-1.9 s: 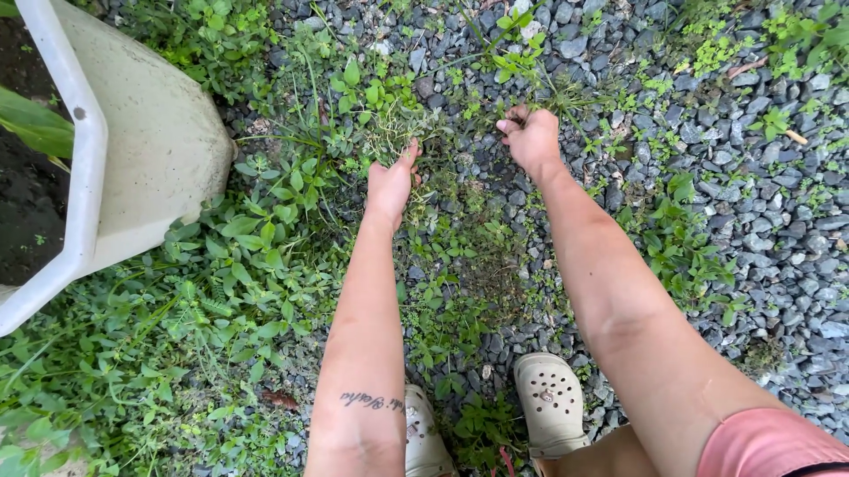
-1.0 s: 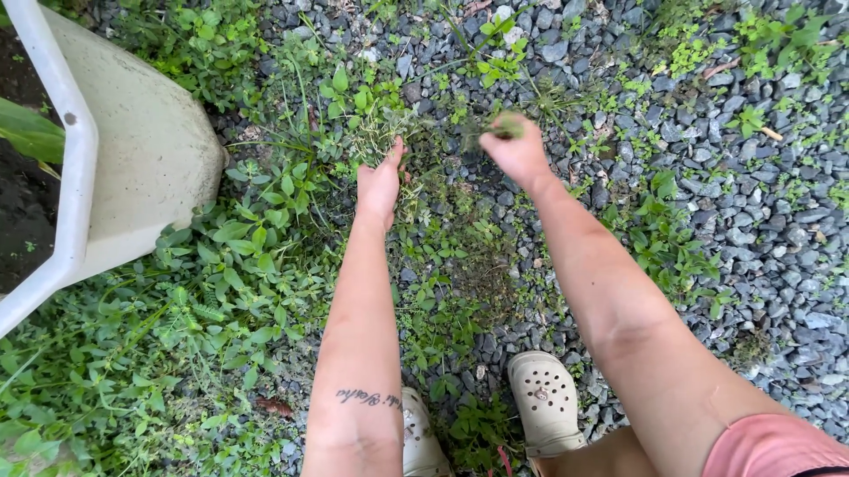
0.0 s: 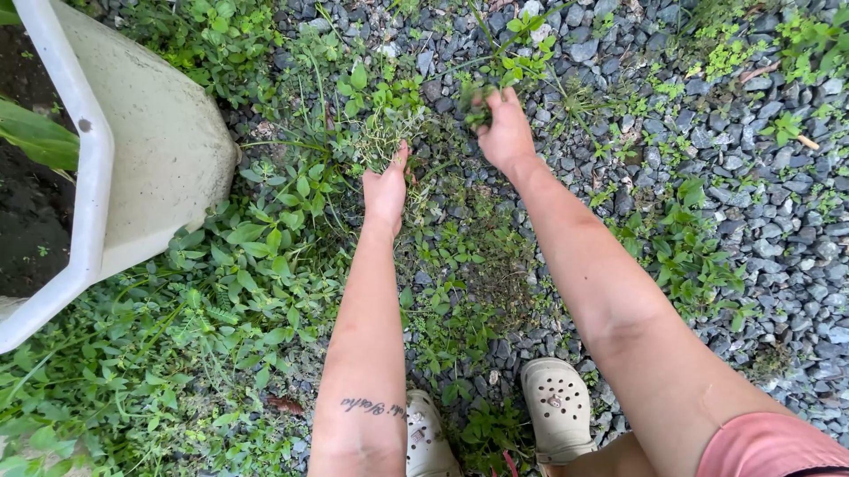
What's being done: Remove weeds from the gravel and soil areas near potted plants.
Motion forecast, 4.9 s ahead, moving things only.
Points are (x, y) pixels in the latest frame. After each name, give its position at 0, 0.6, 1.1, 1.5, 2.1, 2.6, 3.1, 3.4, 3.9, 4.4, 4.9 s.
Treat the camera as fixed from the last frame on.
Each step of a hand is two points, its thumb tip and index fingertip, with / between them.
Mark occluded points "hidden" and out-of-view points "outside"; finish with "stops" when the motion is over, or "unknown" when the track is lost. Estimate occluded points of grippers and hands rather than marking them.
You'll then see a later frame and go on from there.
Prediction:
bunch of pale stringy weeds: (383, 140) (381, 139) (381, 138) (385, 136) (366, 122) (382, 130) (393, 129) (386, 127) (413, 124) (447, 121) (465, 124)
small leafy weed sprigs: (476, 109) (499, 107) (516, 112) (544, 114) (469, 130) (424, 128) hidden hidden hidden hidden hidden
left hand: (404, 147)/(403, 155) (399, 151)/(390, 155) (401, 146)/(371, 166) (407, 143)/(384, 160) (399, 128)/(379, 130) (450, 172)/(412, 122) (434, 151)/(415, 138) (418, 148)/(389, 152) (445, 142)/(414, 146) (478, 132)/(443, 136) (489, 137)/(470, 139)
right hand: (484, 105)/(484, 99) (486, 120)/(483, 114) (490, 116)/(490, 109) (508, 120)/(508, 113) (453, 152)/(441, 135) (445, 163)/(410, 127) (449, 166)/(452, 136) (485, 144)/(483, 118) (597, 132)/(607, 104) (589, 139)/(606, 120) (563, 126)/(579, 108)

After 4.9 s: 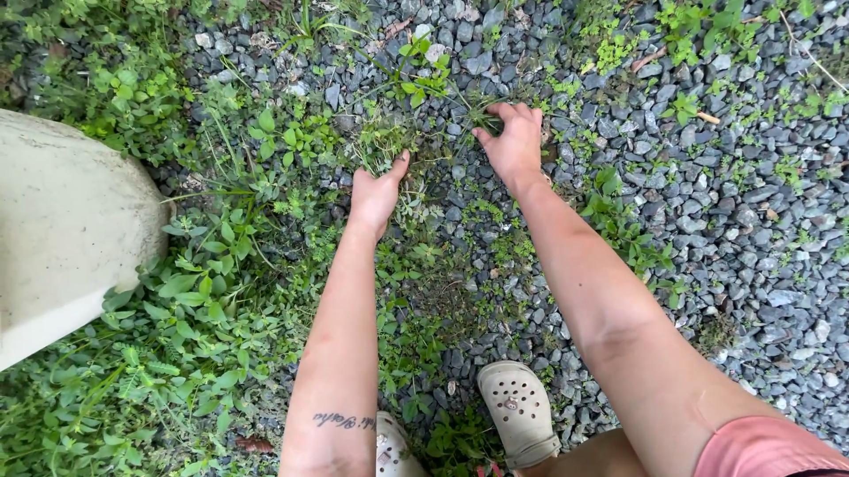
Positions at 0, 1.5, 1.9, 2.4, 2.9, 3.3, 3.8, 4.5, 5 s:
bunch of pale stringy weeds: (382, 146) (385, 149) (384, 150) (382, 149) (365, 151) (337, 153) (311, 163) (315, 166) (343, 162)
small dark grass tuft: (483, 119) (478, 114) (477, 110) (498, 108) (460, 120) (406, 145) (357, 165) hidden hidden
left hand: (405, 155)/(392, 159) (407, 158)/(391, 164) (405, 158)/(395, 162) (403, 155)/(383, 163) (390, 158)/(358, 174) (366, 164)/(346, 176) (346, 174)/(345, 173) (344, 180)/(333, 179) (376, 174)/(364, 178)
right hand: (479, 134)/(491, 114) (480, 124)/(477, 108) (480, 120)/(477, 110) (482, 114)/(484, 112) (439, 128)/(445, 122) (389, 158)/(389, 154) (355, 187)/(351, 150) (389, 169)/(361, 151) (433, 157)/(415, 136)

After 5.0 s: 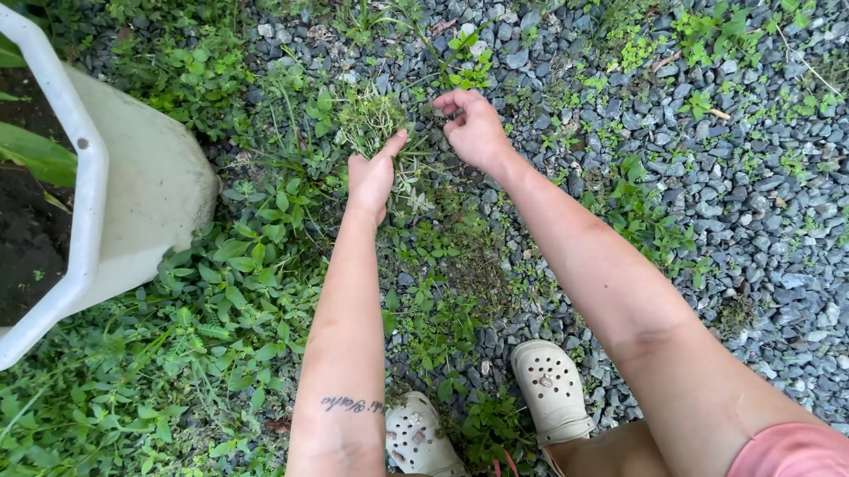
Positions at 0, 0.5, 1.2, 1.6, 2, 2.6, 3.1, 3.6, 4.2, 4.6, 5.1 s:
bunch of pale stringy weeds: (371, 126) (394, 123) (408, 116) (385, 111) (340, 112) (257, 123) (235, 168) (257, 184) stops
left hand: (403, 134)/(387, 146) (421, 121)/(377, 149) (434, 116)/(401, 142) (409, 113)/(397, 121) (365, 116)/(342, 134) (293, 127)/(269, 150) (266, 171)/(248, 187) (282, 190)/(259, 214) (285, 191)/(277, 191) (289, 192)/(282, 205) (286, 192)/(278, 205)
right hand: (451, 129)/(435, 109) (508, 107)/(513, 76) (482, 111)/(484, 95) (427, 110)/(425, 100) (403, 114)/(400, 102) (359, 132)/(351, 117) (350, 159)/(345, 146) (333, 176)/(333, 169) (337, 186)/(322, 169) (333, 183)/(320, 172) (335, 177)/(318, 168)

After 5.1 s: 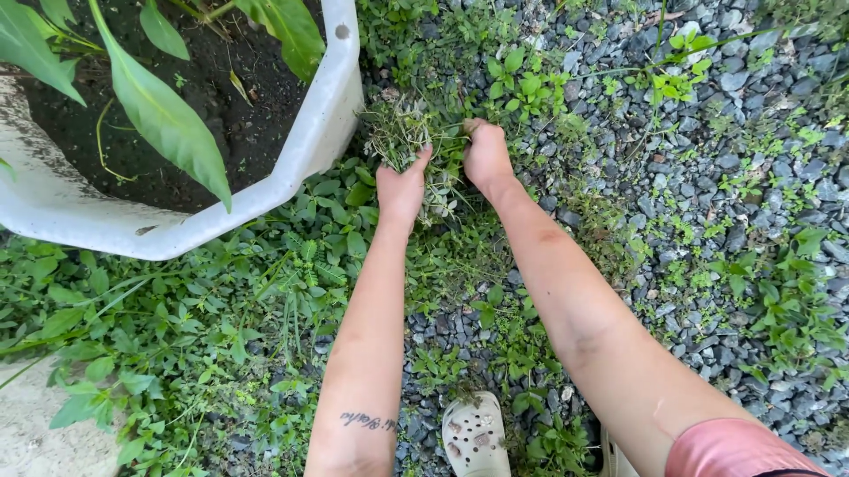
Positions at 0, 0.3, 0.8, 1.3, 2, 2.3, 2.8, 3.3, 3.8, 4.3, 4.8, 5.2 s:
bunch of pale stringy weeds: (401, 135) (398, 135) (424, 130) (443, 129) (427, 136) (427, 137) (422, 136) (407, 133) (406, 133) (411, 128) (417, 126) (427, 123)
long-bladed green grass clump: (458, 136) (463, 141) (533, 134) (542, 145) (510, 145) (494, 152) (495, 152) (490, 153) (525, 142) (558, 137) (567, 142) (589, 130)
left hand: (430, 148)/(407, 158) (428, 147)/(382, 165) (450, 146)/(417, 159) (470, 146)/(434, 153) (454, 151)/(425, 157) (453, 151)/(430, 153) (450, 151)/(415, 156) (436, 144)/(392, 157) (435, 145)/(409, 152) (440, 141)/(411, 152) (445, 138)/(416, 147) (457, 139)/(432, 139)
right hand: (471, 145)/(458, 131) (479, 153)/(465, 136) (527, 139)/(534, 133) (540, 167)/(545, 158) (507, 178)/(511, 143) (495, 177)/(497, 152) (502, 167)/(508, 147) (505, 165)/(503, 156) (514, 156)/(513, 149) (534, 144)/(532, 144) (544, 148)/(547, 153) (569, 129)/(570, 132)

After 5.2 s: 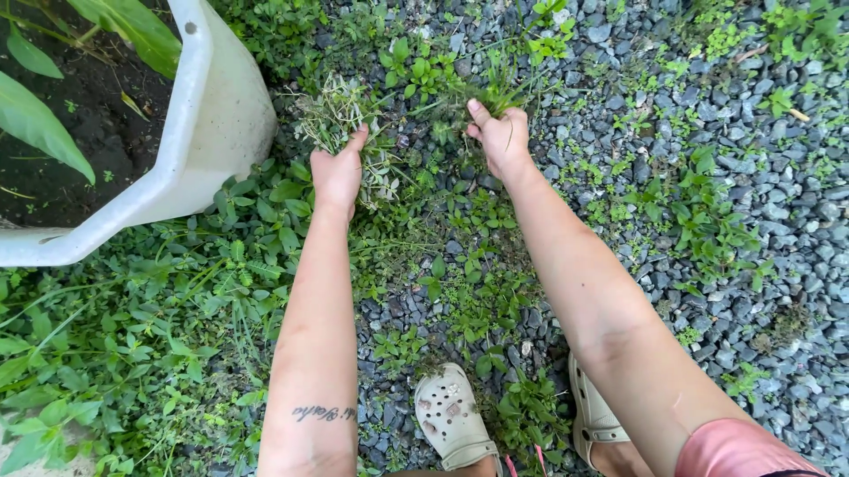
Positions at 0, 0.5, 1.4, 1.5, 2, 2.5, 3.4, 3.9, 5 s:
bunch of pale stringy weeds: (337, 118) (371, 108) (340, 114) (339, 118) (341, 123) (343, 124) (332, 131) (336, 133) (359, 112)
long-bladed green grass clump: (491, 99) (424, 99) hidden hidden hidden hidden hidden hidden hidden
left hand: (363, 126)/(349, 133) (411, 112)/(396, 139) (364, 120)/(337, 145) (363, 123)/(342, 144) (364, 127)/(352, 145) (367, 129)/(348, 152) (355, 137)/(338, 160) (359, 138)/(344, 159) (389, 117)/(365, 139)
right hand: (473, 102)/(477, 105) (408, 124)/(406, 126) (459, 130)/(465, 109) (451, 133)/(458, 112) (427, 136)/(433, 107) (429, 121)/(435, 109) (433, 118)/(428, 100) (437, 111)/(437, 109) (466, 108)/(467, 104)

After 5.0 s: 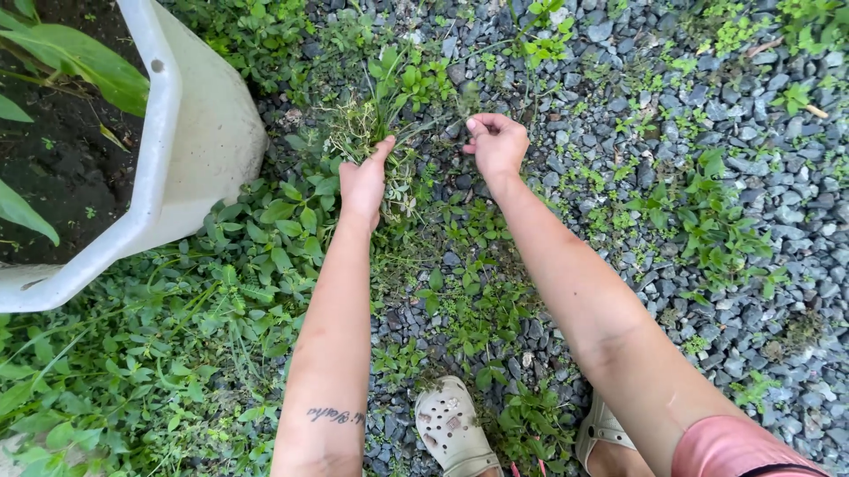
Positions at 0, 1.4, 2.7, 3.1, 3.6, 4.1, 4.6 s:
small weed tuft with muddy roots: hidden hidden (484, 99) (480, 99) (479, 111) (507, 97) (507, 99)
left hand: (389, 138)/(366, 158) (392, 137)/(370, 156) (390, 140)/(360, 164) (392, 141)/(362, 163) (391, 142)/(360, 166) (392, 142)/(357, 166) (402, 140)/(396, 138)
right hand: (468, 123)/(468, 119) (473, 133)/(465, 91) (486, 113)/(479, 110) (460, 125)/(464, 94) (491, 123)/(480, 109) (486, 113)/(485, 110) (480, 101)/(479, 99)

